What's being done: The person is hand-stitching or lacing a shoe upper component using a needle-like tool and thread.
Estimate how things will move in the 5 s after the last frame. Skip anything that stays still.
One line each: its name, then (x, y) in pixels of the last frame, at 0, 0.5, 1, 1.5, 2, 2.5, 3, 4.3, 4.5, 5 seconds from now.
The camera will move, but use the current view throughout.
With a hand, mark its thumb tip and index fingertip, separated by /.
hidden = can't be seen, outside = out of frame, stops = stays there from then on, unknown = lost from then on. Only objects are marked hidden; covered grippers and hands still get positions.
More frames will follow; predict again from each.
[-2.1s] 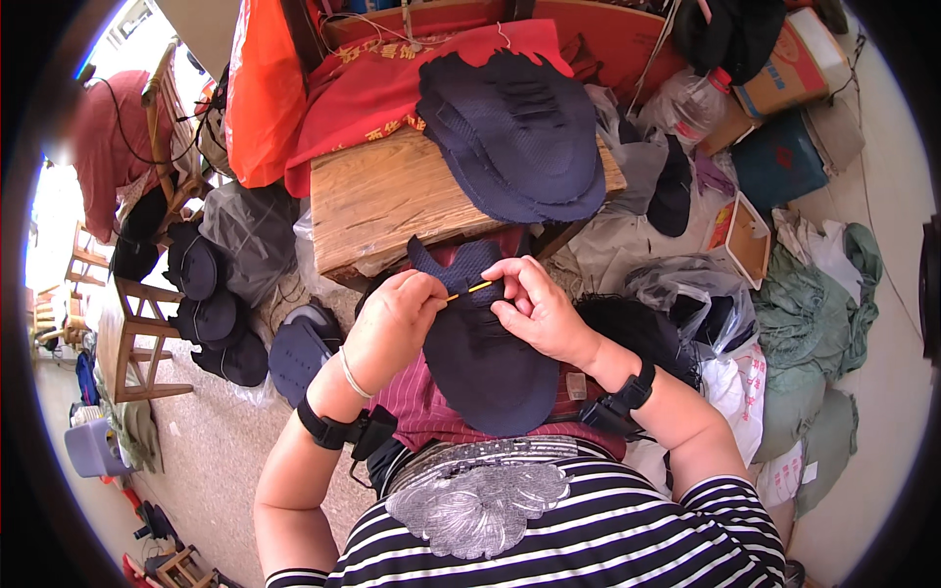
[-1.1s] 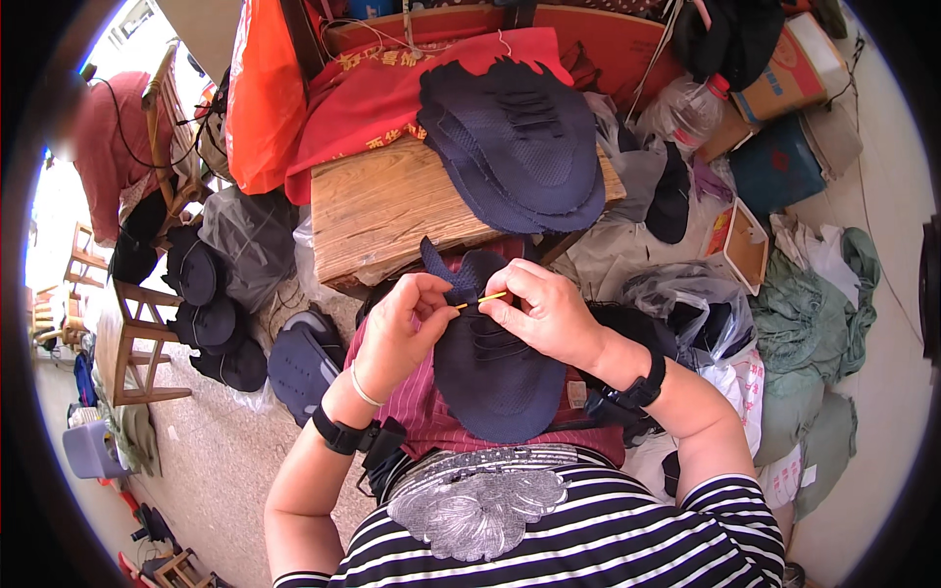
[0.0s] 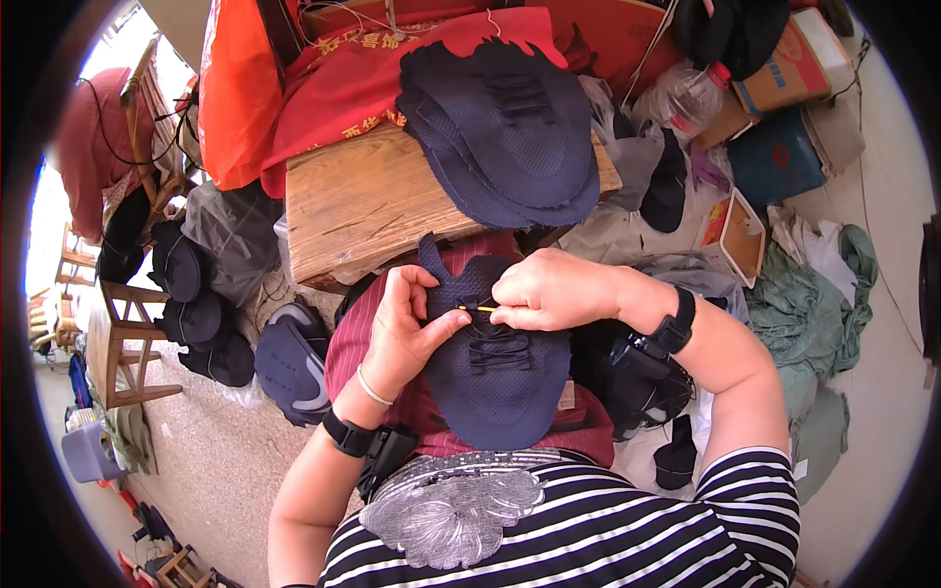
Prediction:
navy knit shoe upper: (497, 359) (501, 362) (501, 359) (501, 363) (487, 345) stops
yellow lacing needle: (482, 309) (503, 320) (494, 310) (498, 320) (576, 310) (544, 301) (543, 303) (508, 288) (504, 300) (535, 274)
left hand: (468, 319)/(429, 282) (475, 324)/(439, 288) (472, 322)/(435, 283) (474, 324)/(441, 285) (416, 301)/(397, 281) (421, 318)/(400, 287) (422, 323)/(417, 312) (431, 303)/(423, 305) (436, 309)/(422, 311) (437, 307)/(422, 303)
right hand: (499, 324)/(528, 309) (525, 345)/(541, 332) (511, 326)/(538, 312) (507, 344)/(526, 338) (565, 281)/(559, 307) (527, 284)/(524, 308) (524, 278)/(522, 307) (512, 301)/(509, 285) (514, 306)/(512, 294) (508, 294)/(527, 275)

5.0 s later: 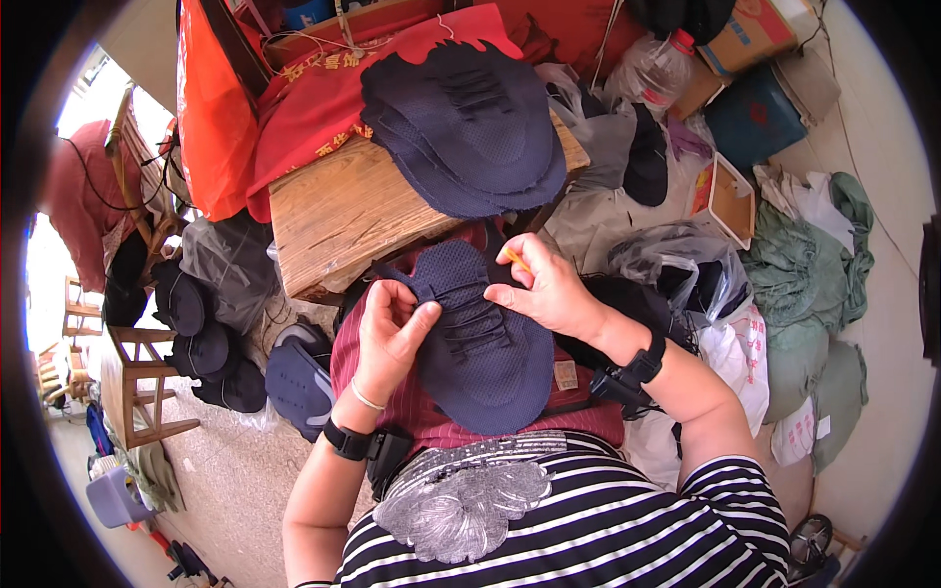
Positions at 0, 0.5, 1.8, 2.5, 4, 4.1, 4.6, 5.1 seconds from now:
navy knit shoe upper: (479, 337) (478, 332) (477, 123) stops
navy knit shoe upper: (297, 382) (297, 382) (297, 382) (307, 379) (477, 334) (477, 333) (474, 335) (477, 345)
yellow lacing needle: (518, 260) (533, 267) (561, 72) (460, 297) (650, 305) (646, 301) (648, 301) (627, 256)
left hand: (427, 305)/(412, 302) (416, 321)/(410, 318) (317, 362)/(315, 352) (347, 401)/(324, 411) (520, 376)/(533, 328) (519, 376)/(532, 328) (517, 376)/(530, 327) (514, 374)/(524, 315)
right hand: (494, 282)/(510, 262) (520, 273)/(525, 285) (540, 81)/(555, 76) (453, 299)/(448, 294) (638, 315)/(648, 316) (638, 311)/(646, 312) (642, 310)/(650, 307) (606, 256)/(606, 263)

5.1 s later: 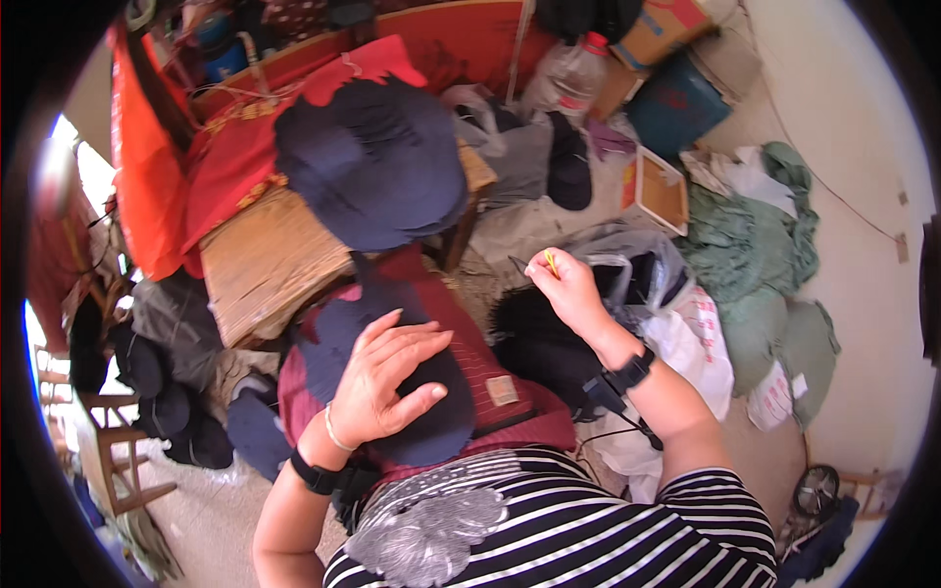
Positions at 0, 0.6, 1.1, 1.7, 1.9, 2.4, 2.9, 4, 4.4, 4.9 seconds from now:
navy knit shoe upper: (390, 373) (315, 402) (315, 402) (315, 402) (315, 402) (315, 402) (315, 402) (393, 376) (374, 388) (370, 380)
yellow lacing needle: (551, 263) (420, 439) (374, 358) (351, 338) (355, 339) (370, 370) hidden (327, 369) (367, 359) (363, 346)
black shoelace: (519, 266) (342, 313) (364, 377) (352, 354) (354, 356) (358, 370) hidden hidden hidden hidden
left hand: (446, 397)/(448, 338) (340, 342)/(355, 308) (335, 340)/(352, 325) (345, 344)/(347, 336) (347, 346)/(349, 336) (340, 355)/(345, 351) (377, 402)/(367, 364) (325, 392)/(337, 379) (349, 378)/(351, 371) (340, 354)/(346, 351)
right hand: (530, 267)/(532, 273) (432, 443)/(431, 434) (380, 361)/(383, 356) (361, 337)/(367, 332) (362, 338)/(370, 336) (384, 371)/(375, 350) (380, 378)/(373, 355) (459, 315)/(459, 282) (418, 383)/(383, 320) (417, 388)/(378, 321)

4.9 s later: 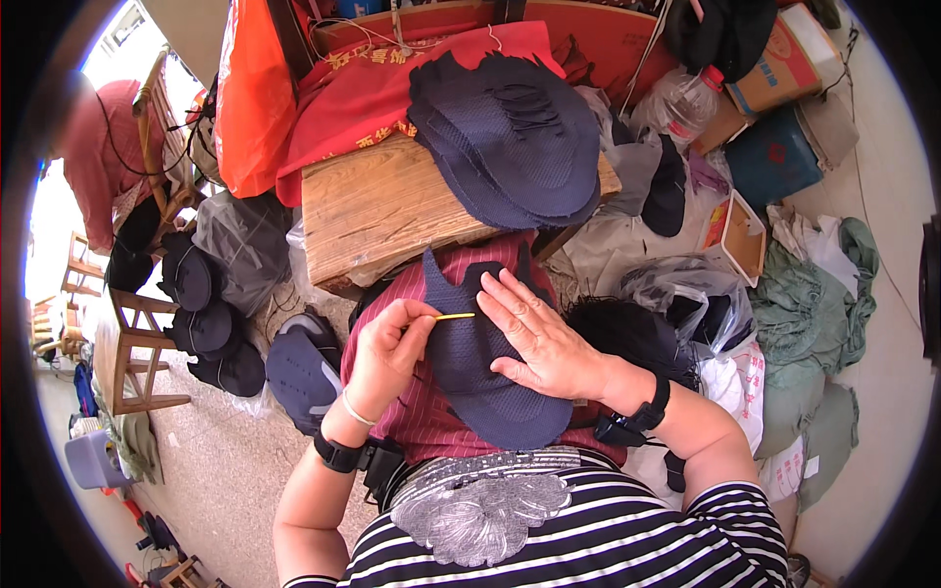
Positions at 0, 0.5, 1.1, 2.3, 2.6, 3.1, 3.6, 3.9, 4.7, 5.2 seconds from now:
yellow lacing needle: (453, 316) (461, 315) (449, 314) (529, 317) (519, 339) (415, 301) (462, 321) (465, 318) (463, 315) (480, 311)
left hand: (428, 318)/(433, 317) (446, 321)/(446, 319) (475, 328)/(440, 291) (472, 333)/(440, 286) (488, 344)/(506, 319) (422, 328)/(431, 298) (435, 340)/(440, 330) (438, 333)/(441, 326) (477, 340)/(463, 304) (482, 340)/(465, 301)
right hand: (495, 370)/(480, 295) (492, 365)/(476, 296) (492, 324)/(490, 307) (545, 331)/(572, 323) (530, 304)/(525, 317) (501, 344)/(507, 294) (499, 344)/(505, 293) (498, 342)/(503, 292) (504, 307)/(510, 296) (498, 327)/(526, 306)

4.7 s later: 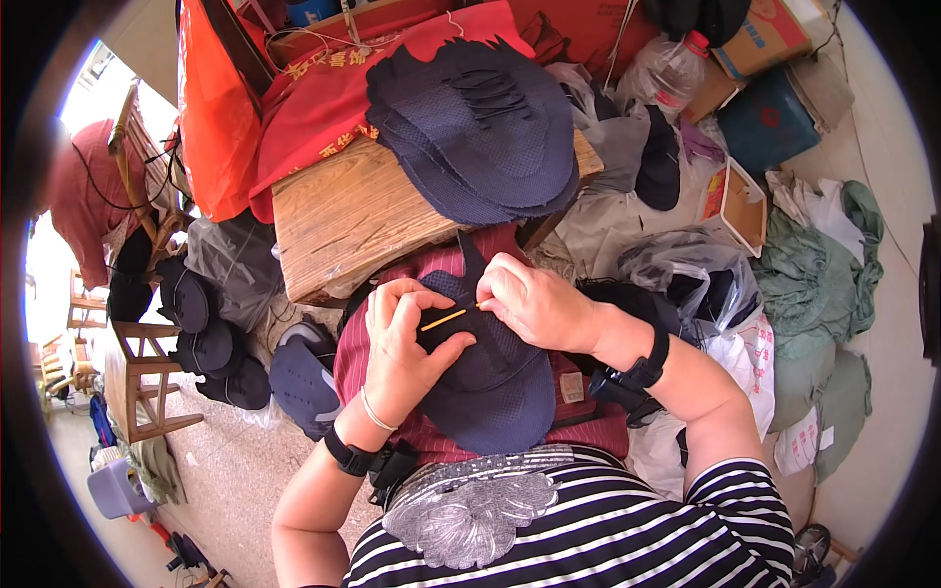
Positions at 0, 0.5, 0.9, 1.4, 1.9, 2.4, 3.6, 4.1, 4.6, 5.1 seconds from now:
yellow lacing needle: (445, 318) (462, 312) (544, 296) (506, 270) (471, 280) (551, 199) (521, 248) (468, 315) (494, 302) (514, 286)
black shoelace: hidden hidden (499, 303) (458, 313) (444, 318) (500, 296) (472, 309) (444, 327) (451, 321) (461, 314)
left hand: (462, 341)/(443, 307) (468, 341)/(445, 303) (457, 339)/(434, 305) (460, 354)/(411, 286) (454, 365)/(422, 293) (468, 361)/(440, 282) (464, 363)/(402, 273) (468, 361)/(416, 275) (460, 353)/(413, 294) (435, 335)/(424, 333)
right hand: (487, 305)/(492, 294) (481, 327)/(510, 302) (557, 309)/(569, 306) (504, 278)/(493, 258) (473, 291)/(455, 277) (567, 210)/(551, 219) (522, 269)/(527, 259) (481, 318)/(479, 306) (493, 316)/(494, 302) (510, 308)/(515, 294)

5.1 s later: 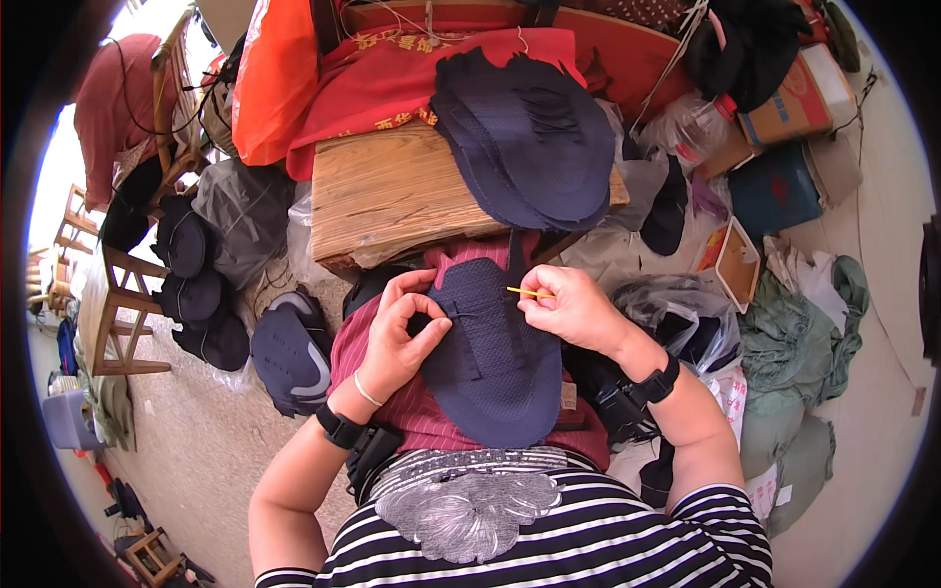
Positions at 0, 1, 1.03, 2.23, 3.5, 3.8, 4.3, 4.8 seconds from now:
yellow lacing needle: (529, 293) (494, 321) (493, 321) (457, 335) hidden hidden hidden hidden
black shoelace: (475, 309) (485, 305) (484, 305) hidden (444, 340) (383, 334) (376, 346) (413, 335)
left hand: (446, 324)/(436, 320) (459, 345)/(445, 326) (460, 344)/(446, 326) (463, 348)/(443, 333) (419, 349)/(420, 351) (268, 331)/(267, 335) (236, 345)/(241, 344) (219, 331)/(225, 311)
right hand: (522, 311)/(528, 300) (515, 330)/(514, 317) (515, 329)/(515, 317) (469, 343)/(478, 319) (467, 359)/(478, 319) (479, 366)/(488, 315) (489, 365)/(514, 269) (531, 297)/(536, 267)

